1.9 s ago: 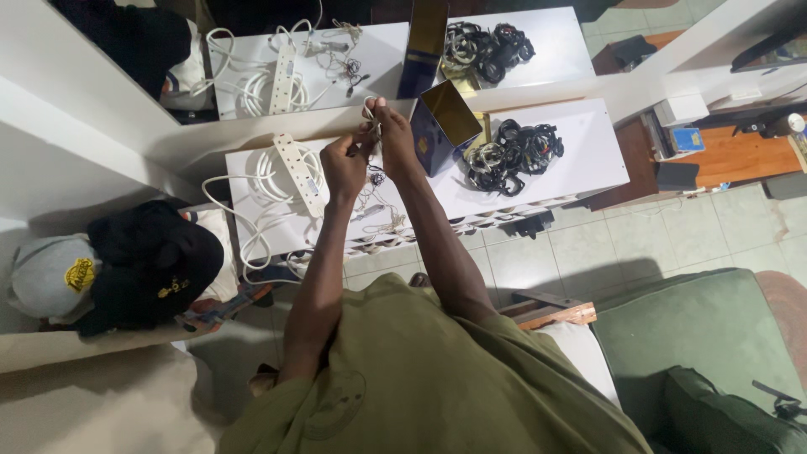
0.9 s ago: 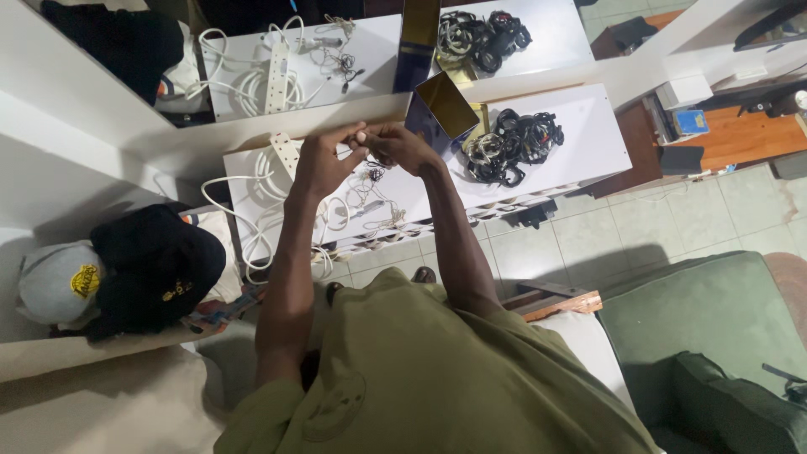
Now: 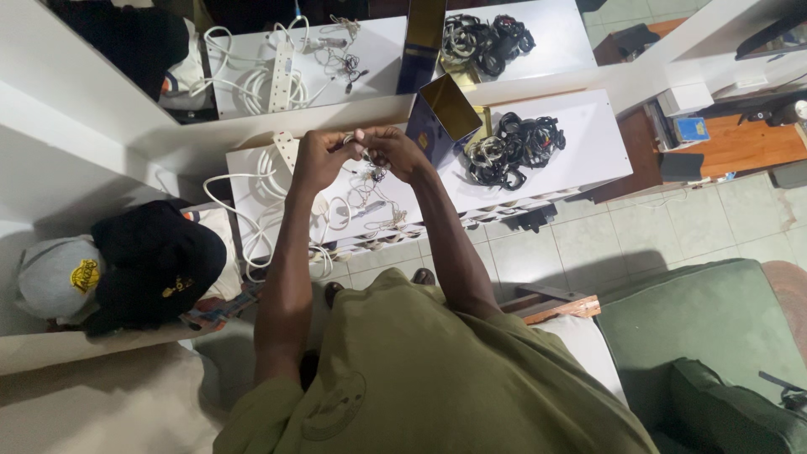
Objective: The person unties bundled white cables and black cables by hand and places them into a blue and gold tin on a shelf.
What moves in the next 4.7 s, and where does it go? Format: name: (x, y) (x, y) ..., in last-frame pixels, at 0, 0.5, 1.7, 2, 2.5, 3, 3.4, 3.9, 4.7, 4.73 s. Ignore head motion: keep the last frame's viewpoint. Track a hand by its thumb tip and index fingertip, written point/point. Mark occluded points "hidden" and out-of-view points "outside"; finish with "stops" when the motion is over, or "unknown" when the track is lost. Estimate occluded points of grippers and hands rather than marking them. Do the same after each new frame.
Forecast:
white cable bundle: (357, 144) (363, 150) (355, 140) (362, 151) (351, 139) (353, 158) (363, 159) (359, 146) (347, 160) (346, 159)
left hand: (359, 149)/(361, 143) (359, 148)/(357, 137) (354, 157)/(358, 152) (359, 153)/(357, 149) (356, 150)/(356, 152) (345, 150)/(347, 148) (361, 163)/(357, 159) (352, 170)/(354, 168) (343, 166)/(345, 156) (345, 164)/(346, 157)
right hand: (361, 134)/(361, 148) (363, 144)/(354, 151) (366, 135)/(363, 155) (362, 145)/(371, 149) (366, 140)/(363, 145) (362, 155)/(358, 161) (363, 156)/(360, 155) (370, 145)/(367, 147) (360, 159)/(360, 153) (361, 157)/(360, 151)

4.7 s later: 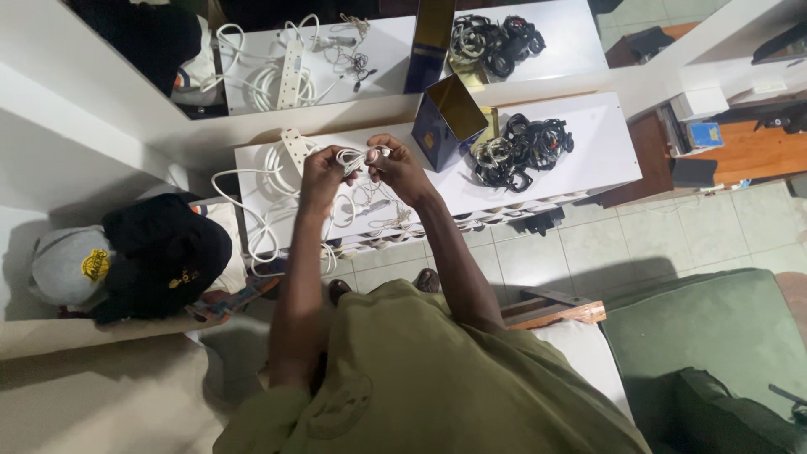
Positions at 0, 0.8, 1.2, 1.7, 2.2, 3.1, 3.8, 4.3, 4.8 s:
white cable bundle: (357, 159) (354, 141) (352, 141) (351, 142) (357, 143) (368, 141) (371, 143) (382, 147) (413, 150)
left hand: (355, 164)/(357, 157) (358, 150)/(358, 142) (358, 149)/(355, 142) (358, 150)/(351, 132) (365, 157)/(360, 144) (355, 148)/(354, 145) (359, 140)/(356, 135) (334, 131)/(336, 129) (370, 132)/(366, 123)
right hand: (371, 158)/(370, 152) (371, 149)/(365, 144) (366, 149)/(359, 142) (365, 151)/(361, 138) (367, 156)/(363, 137) (377, 142)/(376, 133) (371, 154)/(361, 138) (373, 159)/(373, 143) (421, 146)/(404, 142)

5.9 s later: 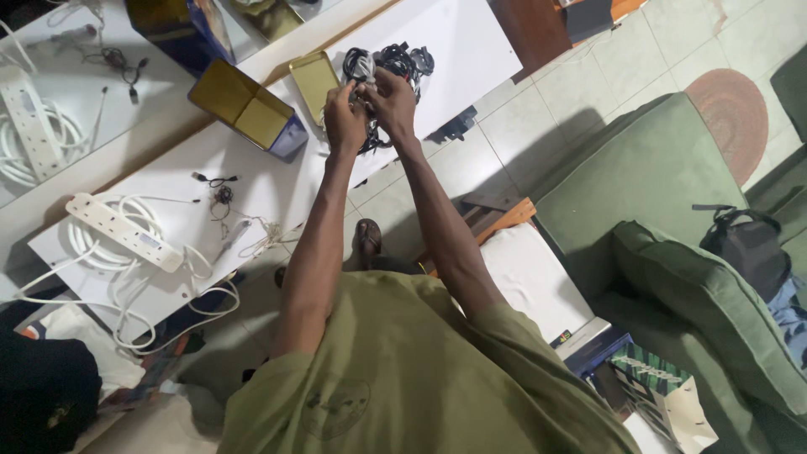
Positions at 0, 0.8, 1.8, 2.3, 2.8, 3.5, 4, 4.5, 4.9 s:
white cable bundle: (366, 73) (391, 65) stops
thin off-white earphones: (256, 236) (256, 236) (259, 212) (245, 214) (197, 206) (173, 166) (305, 53) (220, 87) (190, 158)
left hand: (358, 101)/(352, 80) (336, 141)/(331, 118) (228, 213)/(223, 208) (124, 208)/(122, 197) (41, 226)/(31, 216) (39, 242)/(29, 233) outside (77, 223)/(49, 218) (185, 204)/(181, 184)
right hand: (364, 87)/(373, 77) (335, 130)/(334, 128) (259, 215)/(262, 196) (236, 215)/(230, 212) (219, 218)/(209, 220) (238, 129)/(230, 143) outside (215, 65)/(199, 76) (207, 117)/(198, 132)

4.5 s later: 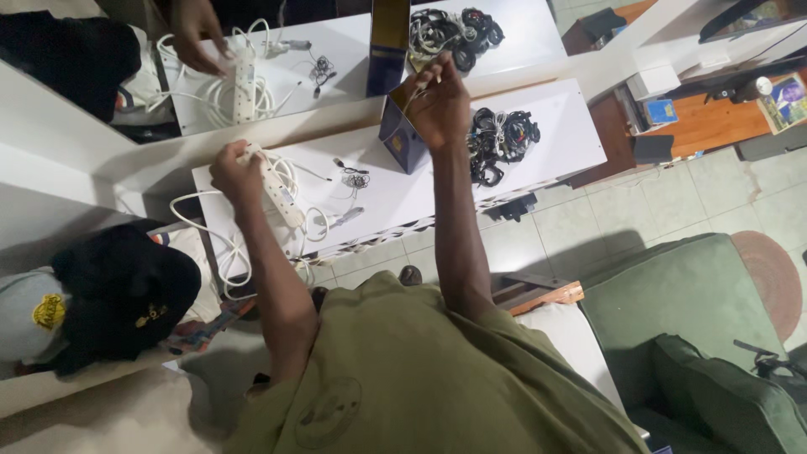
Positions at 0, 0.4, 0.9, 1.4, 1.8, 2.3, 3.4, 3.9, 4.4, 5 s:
thin off-white earphones: (419, 88) (390, 122) (359, 130) (348, 117) (345, 130) (350, 116) (387, 131) (369, 143) (351, 135) (382, 137)
left hand: (260, 156)/(245, 146) (385, 144)/(379, 135) (365, 135)/(367, 128) (317, 118)/(314, 113) (326, 121)/(322, 123) (343, 118)/(339, 110) (386, 157)/(380, 162) (364, 153)/(360, 151) (347, 132)/(347, 132) (377, 157)/(370, 168)
right hand: (449, 62)/(443, 62) (424, 93)/(418, 100) (374, 117)/(370, 117) (411, 97)/(405, 104) (352, 138)/(355, 133) (369, 120)/(355, 117) (402, 103)/(387, 118) (387, 114)/(378, 129) (357, 134)/(353, 153) (399, 101)/(388, 116)

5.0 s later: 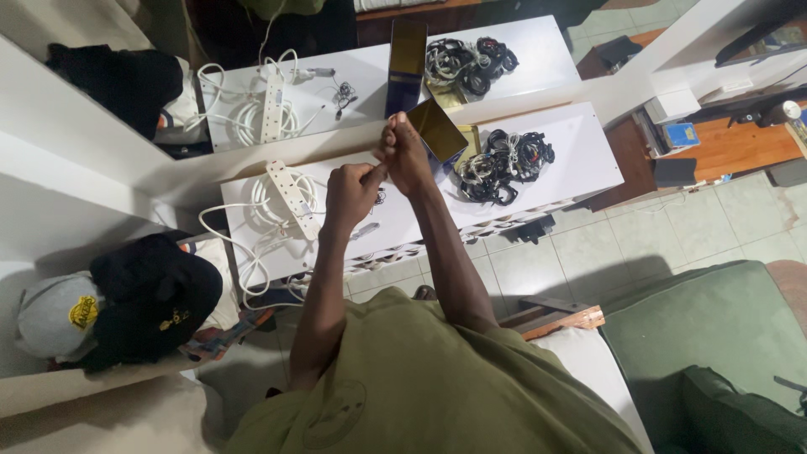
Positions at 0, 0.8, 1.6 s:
thin off-white earphones: (387, 146) (354, 140) (374, 161)
left hand: (382, 165)/(376, 176) (339, 135)/(335, 130) (372, 176)/(372, 175)
right hand: (404, 114)/(393, 127) (368, 138)/(361, 152) (380, 135)/(376, 149)

